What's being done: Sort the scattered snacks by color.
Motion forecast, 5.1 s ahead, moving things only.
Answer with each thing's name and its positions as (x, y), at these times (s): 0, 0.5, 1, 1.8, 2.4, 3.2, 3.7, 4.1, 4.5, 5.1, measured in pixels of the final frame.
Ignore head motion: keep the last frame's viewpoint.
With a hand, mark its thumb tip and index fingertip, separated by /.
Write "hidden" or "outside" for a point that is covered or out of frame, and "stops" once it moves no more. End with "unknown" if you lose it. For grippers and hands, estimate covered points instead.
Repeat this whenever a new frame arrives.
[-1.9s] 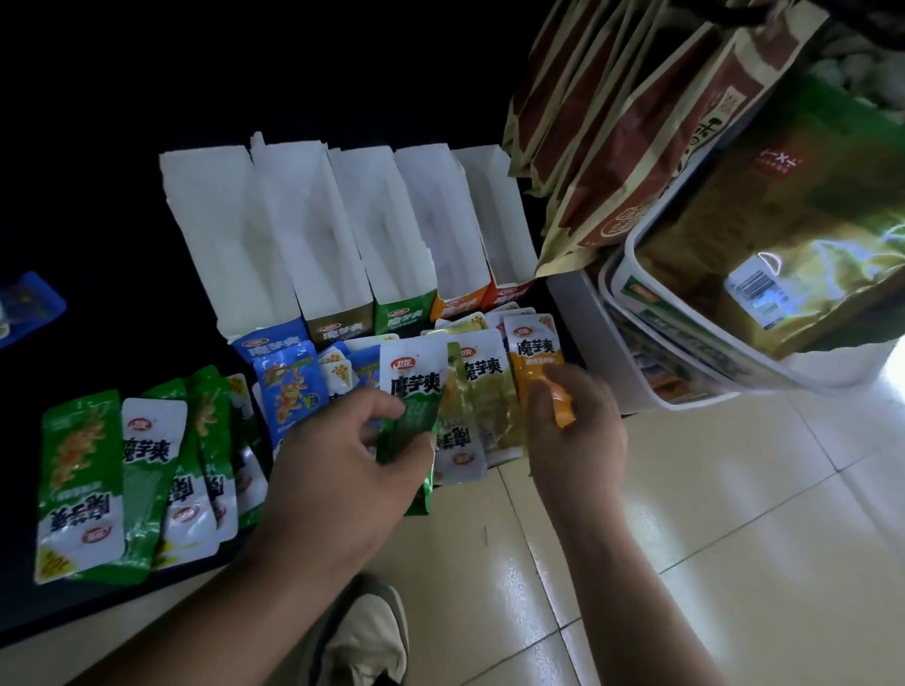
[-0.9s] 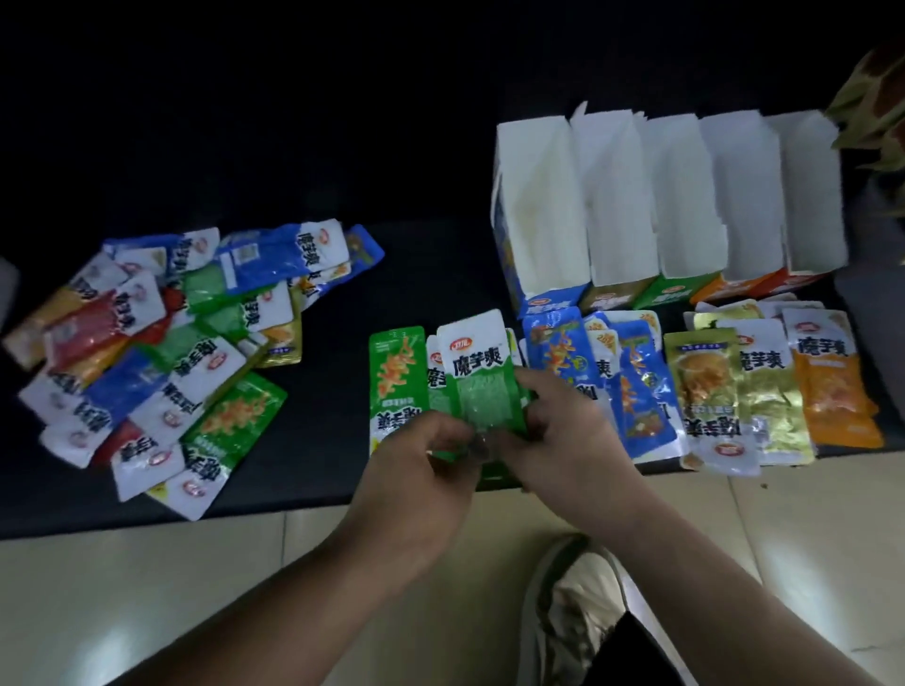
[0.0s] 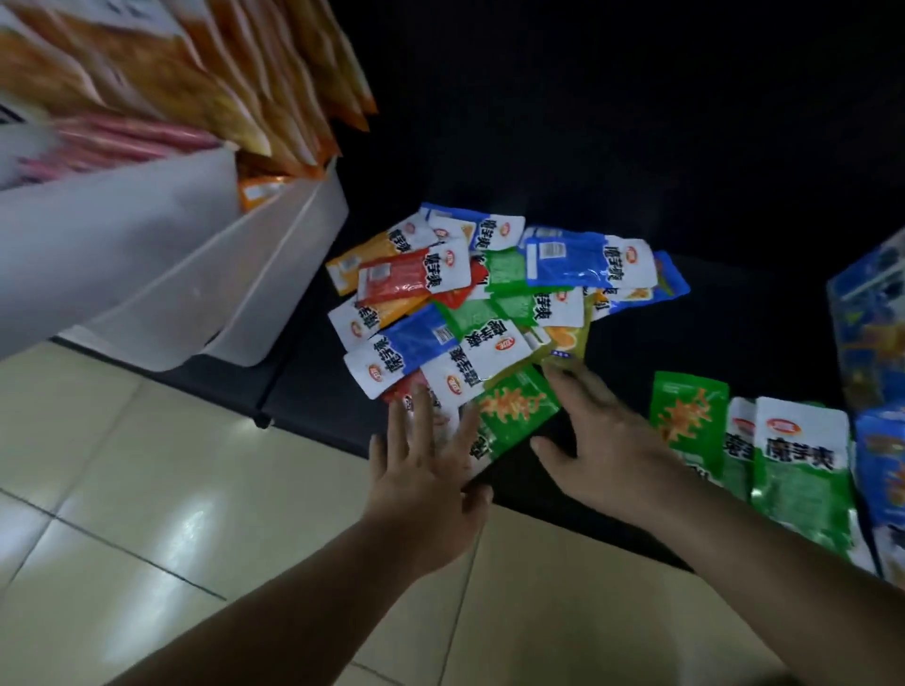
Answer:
green snack packet with food picture: (509, 410) (541, 466) (524, 469) (531, 474) (506, 423) (513, 378) (594, 416) (693, 398) (783, 486) (787, 449)
bunch of blue snack packets: (587, 262) (587, 262) (587, 262) (587, 262) (587, 262) (587, 262) (587, 262) (587, 262) (587, 262) (614, 262)
red snack packet: (410, 396) (469, 393) (466, 389) (414, 380) (410, 389) (403, 404) stops
left hand: (494, 472)/(473, 389) (506, 506)/(506, 445) (448, 469)/(457, 419) (535, 443)/(509, 359) (434, 431)/(438, 351) (470, 412)/(493, 378) (531, 409)/(551, 399) (612, 441)/(638, 417) (662, 497)/(680, 492) (599, 315)/(612, 226)
right hand: (525, 432)/(545, 347) (505, 448)/(538, 339) (501, 448)/(525, 353) (537, 466)/(544, 344) (532, 450)/(558, 354) (620, 428)/(607, 405) (624, 359)/(616, 393) (681, 437)/(676, 421) (782, 499)/(857, 508) (666, 396)/(674, 391)

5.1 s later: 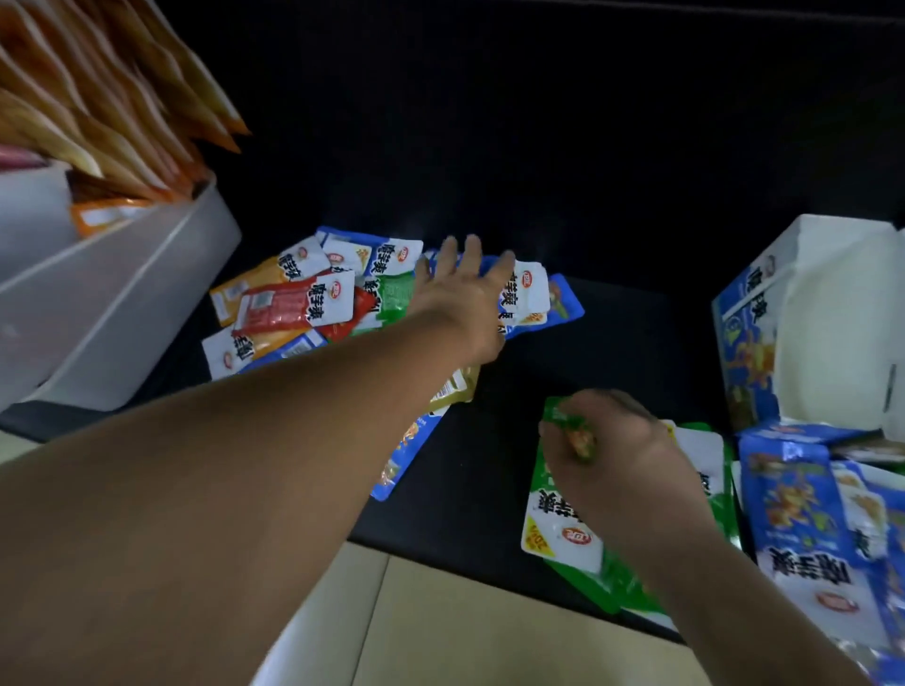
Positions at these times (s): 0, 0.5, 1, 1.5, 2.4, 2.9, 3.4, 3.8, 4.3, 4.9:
bunch of blue snack packets: (509, 287) (479, 384) (484, 409) (528, 442) (562, 455) (579, 458) (793, 525) (822, 611) outside (863, 555)
bunch of green snack packets: (392, 300) (392, 300) (392, 300) (392, 300) (440, 428) (458, 428) (496, 461) (620, 494) (611, 497) (615, 471)
left hand: (496, 342)/(505, 251) (449, 435)/(478, 371) (472, 412)/(476, 347) (512, 438)/(514, 455) (420, 405)/(373, 379) (455, 411)/(425, 374) (513, 414)/(471, 439) (643, 466)/(610, 492) (635, 500)/(628, 511) (649, 531)/(659, 517)
right hand: (546, 428)/(556, 422) (536, 443)/(536, 429) (552, 451)/(545, 440) (524, 423)/(522, 400) (558, 446)/(562, 400) (578, 445)/(580, 397) (787, 506)/(806, 452) (801, 583)/(843, 534) outside (800, 557)/(830, 508)

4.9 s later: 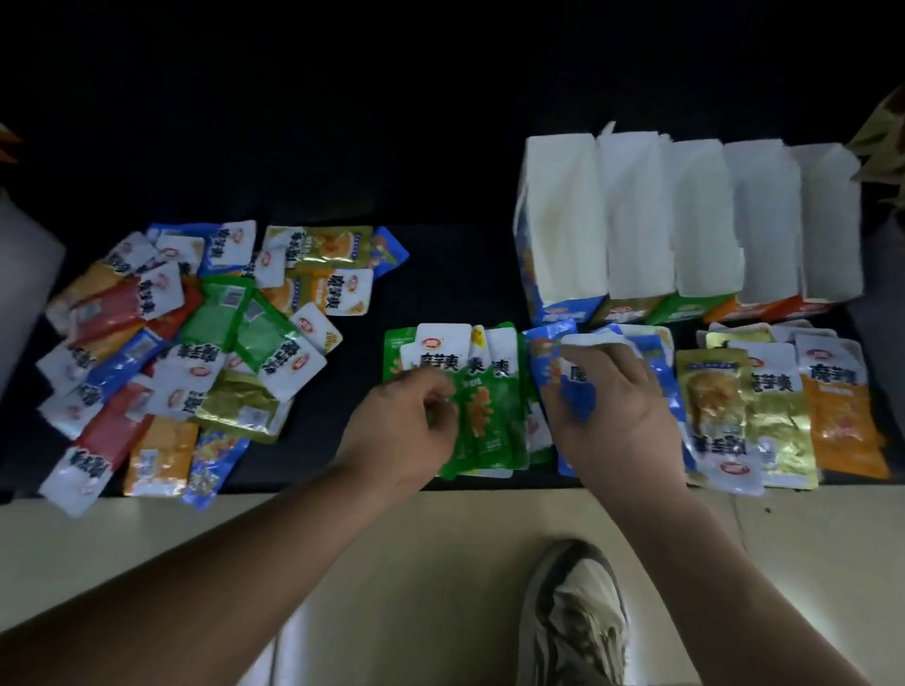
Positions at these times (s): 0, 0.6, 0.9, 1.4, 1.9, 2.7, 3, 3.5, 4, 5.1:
bunch of blue snack packets: (580, 379) hidden hidden hidden hidden hidden hidden hidden hidden (646, 399)
bunch of green snack packets: (441, 375) (362, 393) stops
red snack packet: (99, 446) (99, 446) (99, 446) (99, 446) (99, 446) (141, 465) (67, 423) (184, 374) (167, 375) (331, 339)
red snack packet with food picture: (170, 314) (170, 314) (170, 314) (170, 314) (170, 314) (170, 314) (170, 314) (170, 314) (248, 330) (371, 316)
left hand: (451, 407)/(458, 396) (198, 478)/(171, 405) (205, 478)/(188, 408) (132, 384)/(85, 269) (170, 385)/(177, 318) (147, 507)/(101, 472) (56, 480)/(15, 442) (150, 384)/(129, 338) (127, 386)/(98, 363) (305, 320)/(320, 340)
right hand: (550, 394)/(566, 355) (252, 444)/(224, 325) (264, 450)/(190, 303) (254, 453)/(178, 302) (248, 455)/(168, 304) (265, 429)/(169, 374) (272, 439)/(196, 374) (236, 464)/(226, 398) (261, 367)/(239, 335) (347, 340)/(343, 253)

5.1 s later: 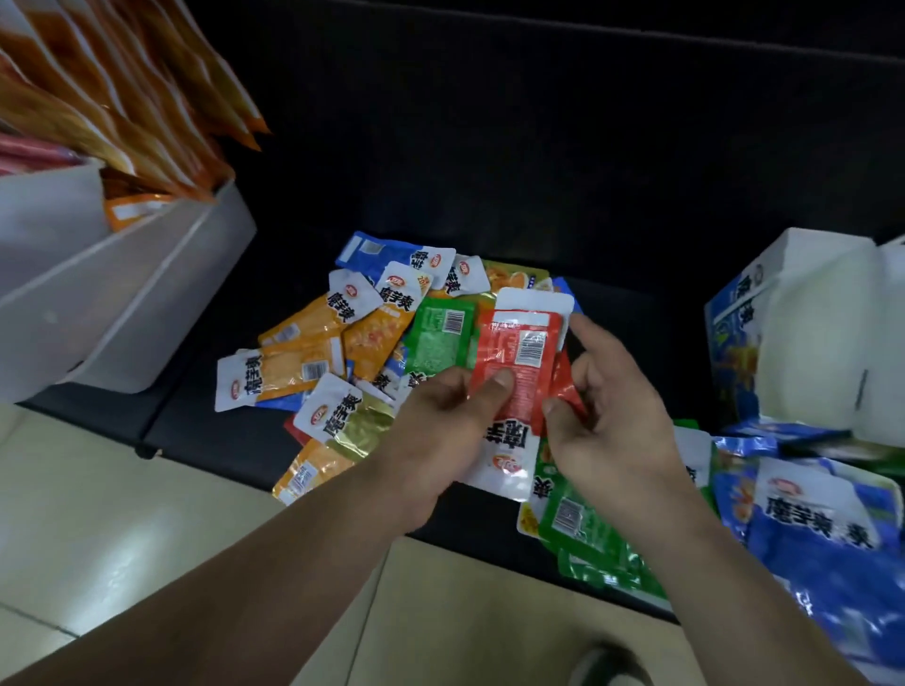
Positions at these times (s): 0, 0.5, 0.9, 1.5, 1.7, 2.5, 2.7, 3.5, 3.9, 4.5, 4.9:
red snack packet: (512, 396) (561, 384) (642, 347) (606, 336) stops
red snack packet with food picture: (566, 385) (618, 376) (689, 317) (665, 348) stops
orange snack packet: (311, 474) (311, 474) (311, 474) (311, 474) (311, 474) (343, 482) (309, 454) (404, 471) (473, 446) (674, 535) (784, 557)
gold snack packet: (351, 420) (351, 420) (351, 420) (351, 420) (351, 420) (363, 427) (367, 398) (361, 406) (497, 441) (742, 503) (860, 540)
blue snack packet: (342, 500) (342, 500) (342, 500) (342, 500) (342, 500) (342, 500) (342, 500) (377, 471) (391, 459) (532, 479) (658, 492)
left hand: (505, 375)/(514, 400) (528, 361)/(545, 390) (506, 390)/(507, 371) (454, 459)/(461, 441) (429, 452)/(439, 439) (367, 500)/(337, 443) (330, 474)/(303, 423) (386, 453)/(378, 459) (392, 489)/(366, 473) (583, 502)/(542, 505) (737, 504)/(714, 511)
right hand: (544, 408)/(567, 315) (566, 370)/(569, 356) (643, 338)/(686, 323) (572, 382)/(590, 358) (562, 370)/(580, 346) (385, 485)/(398, 415) (403, 447)/(403, 425) (417, 451)/(415, 449) (485, 434)/(496, 440) (677, 539)/(690, 528) (779, 566)/(785, 575)

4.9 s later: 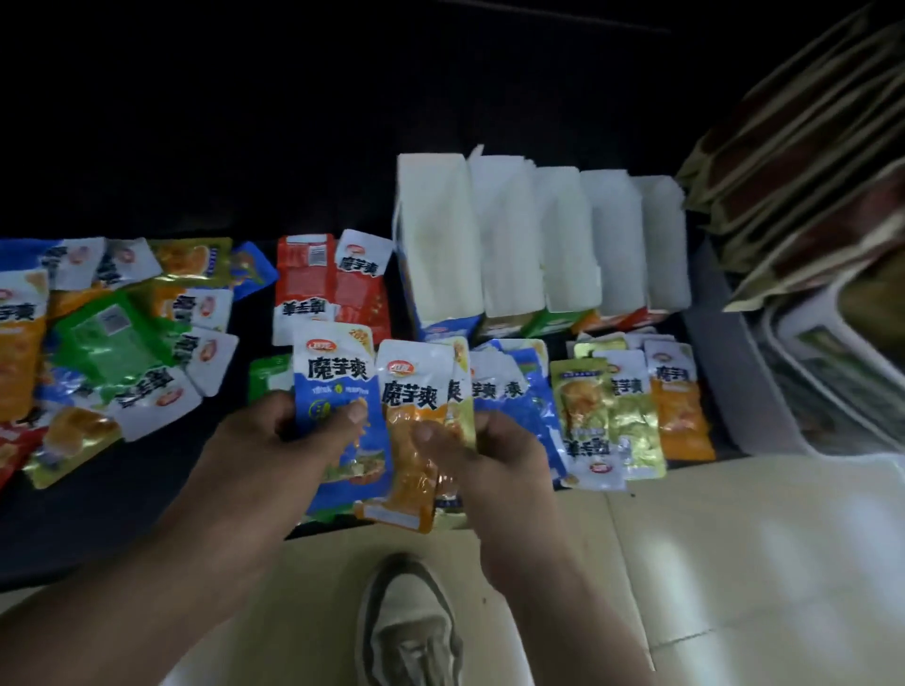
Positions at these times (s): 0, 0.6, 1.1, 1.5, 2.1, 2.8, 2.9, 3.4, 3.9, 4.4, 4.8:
orange snack packet: (410, 431) (586, 418) (711, 408) (681, 417) (697, 405) hidden hidden hidden hidden hidden hidden
gold snack packet: (457, 396) hidden hidden hidden (719, 390) hidden hidden hidden hidden hidden hidden
blue snack packet: (339, 417) (485, 427) (539, 428) (518, 454) (470, 402) (488, 396) stops
bunch of green snack packets: (124, 358) (124, 358) (124, 358) (124, 358) (124, 358) (124, 358) (124, 358) (112, 355) (114, 430) (173, 439) (201, 410)
gold snack packet: (71, 441) (71, 441) (71, 441) (71, 441) (71, 441) (71, 441) (71, 441) (71, 441) (60, 448) (48, 456) outside
left hand: (365, 404)/(362, 416) (501, 449)/(502, 456) (572, 439)/(566, 444) (550, 451)/(545, 460) (487, 445)/(472, 458) (190, 495)/(198, 495) (137, 509)/(147, 496) (57, 468)/(52, 409) (104, 487)/(93, 443) (99, 502)/(93, 441) (98, 491)/(90, 445)
right hand: (424, 438)/(432, 444) (603, 423)/(588, 437) (728, 410)/(728, 399) (699, 419)/(704, 409) (618, 421)/(611, 392) (183, 447)/(190, 411) (149, 456)/(158, 402) (88, 424)/(106, 311) (135, 419)/(149, 349) (150, 427)/(181, 345) (207, 400)/(196, 359)

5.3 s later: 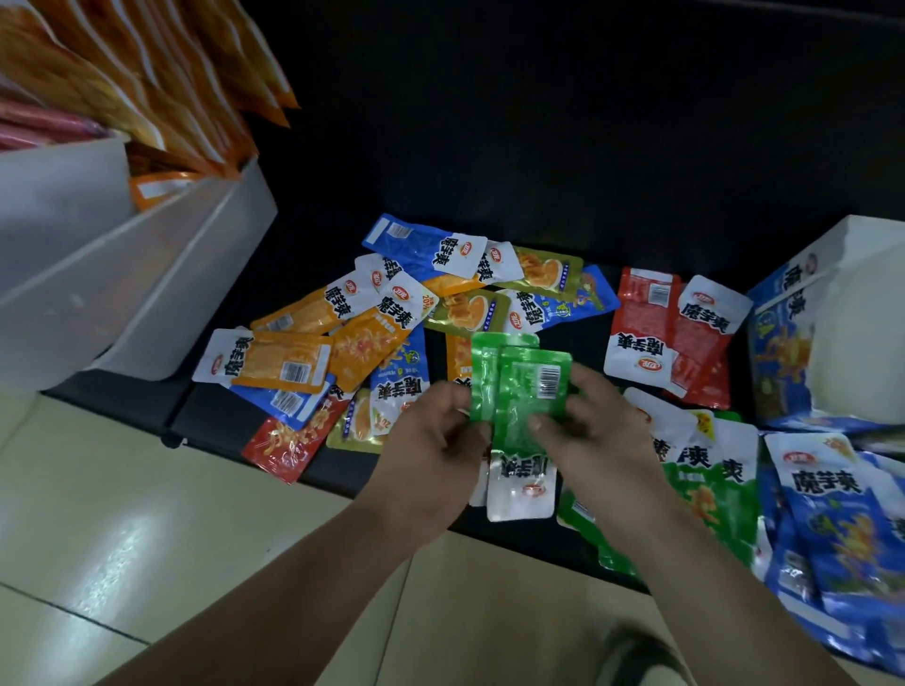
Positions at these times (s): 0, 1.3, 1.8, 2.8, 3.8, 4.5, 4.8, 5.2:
bunch of green snack packets: (520, 424) (556, 419) (556, 415) (537, 457) outside (800, 502) (690, 475) (670, 436)
gold snack packet: (365, 420) (438, 418) (444, 418) (488, 461) (891, 528) (669, 496) (647, 485) (802, 509)
left hand: (481, 421)/(489, 414) (419, 457)/(408, 431) (444, 437)/(425, 371) (488, 437)/(498, 410) (802, 550)/(820, 500) (626, 504)/(638, 482) (609, 492)/(614, 458) (723, 515)/(726, 471)
right hand: (529, 420)/(540, 368) (564, 409)/(572, 387) (572, 409)/(579, 378) (543, 442)/(569, 384) outside (793, 521)/(864, 462) (693, 491)/(725, 441) (771, 497)/(764, 480)

